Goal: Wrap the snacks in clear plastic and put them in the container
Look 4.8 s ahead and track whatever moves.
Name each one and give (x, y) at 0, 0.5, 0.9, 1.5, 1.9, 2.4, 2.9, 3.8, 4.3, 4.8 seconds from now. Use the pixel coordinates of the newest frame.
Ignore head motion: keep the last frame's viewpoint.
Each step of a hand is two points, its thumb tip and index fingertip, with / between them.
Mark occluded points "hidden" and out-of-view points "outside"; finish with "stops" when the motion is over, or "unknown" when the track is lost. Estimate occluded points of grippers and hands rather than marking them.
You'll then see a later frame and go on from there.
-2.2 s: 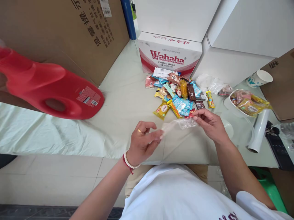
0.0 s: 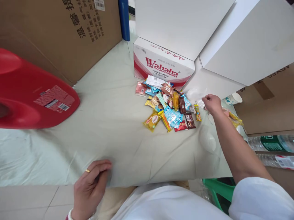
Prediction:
clear plastic wrap sheet: (200, 103) (171, 144) (163, 146) (157, 152) (158, 152) (163, 152) (168, 143) (166, 143) (163, 152) (172, 163)
left hand: (107, 170)/(113, 170) (171, 152)/(168, 147) (149, 150)/(146, 149) (156, 156)/(155, 155) (159, 156)/(158, 155) (140, 153)/(136, 155) (148, 154)/(146, 154) (154, 157)/(151, 157) (157, 154)/(154, 157) (162, 169)/(158, 175)
right hand: (201, 97)/(205, 100) (173, 153)/(173, 154) (177, 155)/(179, 158) (161, 155)/(160, 154) (162, 158)/(163, 155) (183, 145)/(183, 143) (187, 138)/(189, 136) (165, 153)/(163, 153) (171, 165)/(167, 164) (170, 147)/(170, 147)

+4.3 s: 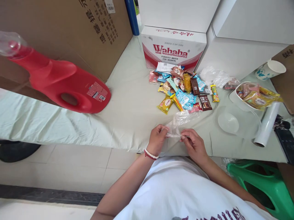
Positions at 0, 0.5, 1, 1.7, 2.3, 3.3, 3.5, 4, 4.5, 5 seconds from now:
clear plastic wrap sheet: (175, 127) (183, 136) (184, 134) (178, 136) (176, 133) (184, 137) (184, 137) (181, 135) (181, 139) (183, 137)
left hand: (170, 129)/(168, 132) (175, 139)/(171, 144) (180, 129)/(178, 130) (173, 120)/(171, 124) (163, 119)/(164, 125) (185, 127)/(180, 119) (179, 120)/(181, 124) (174, 120)/(178, 122) (177, 125)/(173, 126) (176, 124)/(174, 124)
right hand: (182, 138)/(180, 138) (182, 123)/(182, 124) (179, 130)/(179, 132) (180, 124)/(184, 128) (192, 123)/(194, 127) (181, 115)/(187, 120) (183, 113)/(184, 117) (175, 126)/(177, 124) (176, 126)/(176, 128) (178, 123)/(178, 126)

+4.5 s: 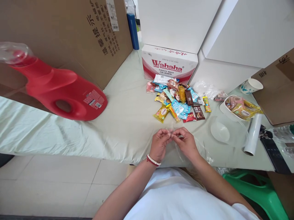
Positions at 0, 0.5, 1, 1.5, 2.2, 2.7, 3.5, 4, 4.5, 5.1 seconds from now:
clear plastic wrap sheet: (177, 149) (178, 146) (175, 147) (174, 149) (172, 139) (166, 128) (177, 139) (174, 143) (169, 132) (169, 132)
left hand: (172, 134)/(168, 134) (171, 132)/(170, 133) (171, 133)/(170, 133) (171, 134)/(170, 134) (157, 130)/(155, 134) (146, 124)/(143, 131) (158, 127)/(158, 133) (166, 129)/(163, 132) (147, 129)/(144, 133) (146, 137)/(150, 132)
right hand: (172, 134)/(172, 136) (173, 132)/(173, 135) (171, 133)/(172, 135) (171, 132)/(170, 132) (185, 124)/(187, 128) (182, 123)/(185, 126) (185, 125)/(187, 128) (184, 126)/(186, 128) (192, 125)/(195, 126) (185, 128)/(183, 118)

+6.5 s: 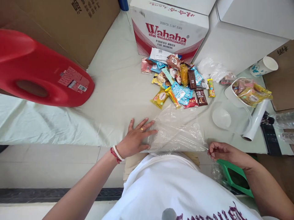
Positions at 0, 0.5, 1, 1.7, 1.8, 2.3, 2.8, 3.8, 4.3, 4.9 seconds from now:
clear plastic wrap sheet: (177, 130) (179, 127) (178, 123) (176, 132) (177, 131) (179, 131) (179, 131) (179, 131) (179, 131) (171, 129)
brown snack packet with white lettering: (201, 97) (201, 97) (201, 97) (201, 97) (201, 97) (202, 98) (196, 80) (174, 124) (172, 127) (173, 130)
dark brown snack bar: (192, 79) (192, 79) (192, 79) (192, 79) (192, 79) (192, 79) (190, 77) (166, 126) (166, 127) hidden
left hand: (149, 145)/(157, 132) (147, 147)/(157, 138) (146, 133)/(152, 126) (159, 130)/(159, 116) (155, 128)/(156, 114) (155, 129)/(155, 115) (156, 130)/(155, 115) (152, 131)/(152, 116) (152, 130)/(152, 115) (145, 155)/(154, 151)
right hand: (213, 153)/(213, 153) (205, 116)/(208, 112) (150, 142)/(145, 135) (193, 132)/(193, 128) (200, 128)/(200, 128) (201, 101)/(206, 100) (187, 85)/(193, 82) (174, 130)/(177, 122) (179, 131)/(176, 126) (185, 149)/(182, 142)

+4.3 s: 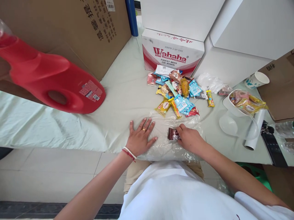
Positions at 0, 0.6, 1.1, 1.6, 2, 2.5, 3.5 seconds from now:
clear plastic wrap sheet: (174, 144) (174, 136) (174, 132) (169, 127) (167, 126) (179, 134) (182, 132)
brown snack packet with white lettering: (175, 134) (176, 137) (176, 137) (176, 137) (179, 136) (177, 134) (180, 131)
left hand: (156, 137)/(156, 122) (148, 161)/(158, 158) (151, 140)/(153, 142) (156, 144)/(164, 138) (173, 139)/(178, 135) (163, 141)/(167, 140) (175, 132)/(175, 129)
right hand: (182, 138)/(179, 133) (188, 156)/(185, 149) (197, 145)/(193, 146) (181, 119)/(177, 117) (175, 117)/(175, 120) (176, 144)/(168, 142) (191, 135)/(190, 127)

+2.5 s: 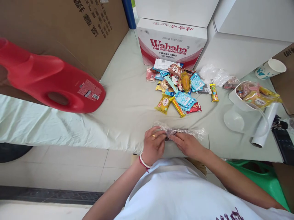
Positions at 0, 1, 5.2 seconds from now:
left hand: (162, 138)/(167, 138) (175, 129)/(175, 126) (153, 137)/(155, 134)
right hand: (176, 141)/(169, 139) (192, 132)/(191, 124) (261, 123)/(256, 113)

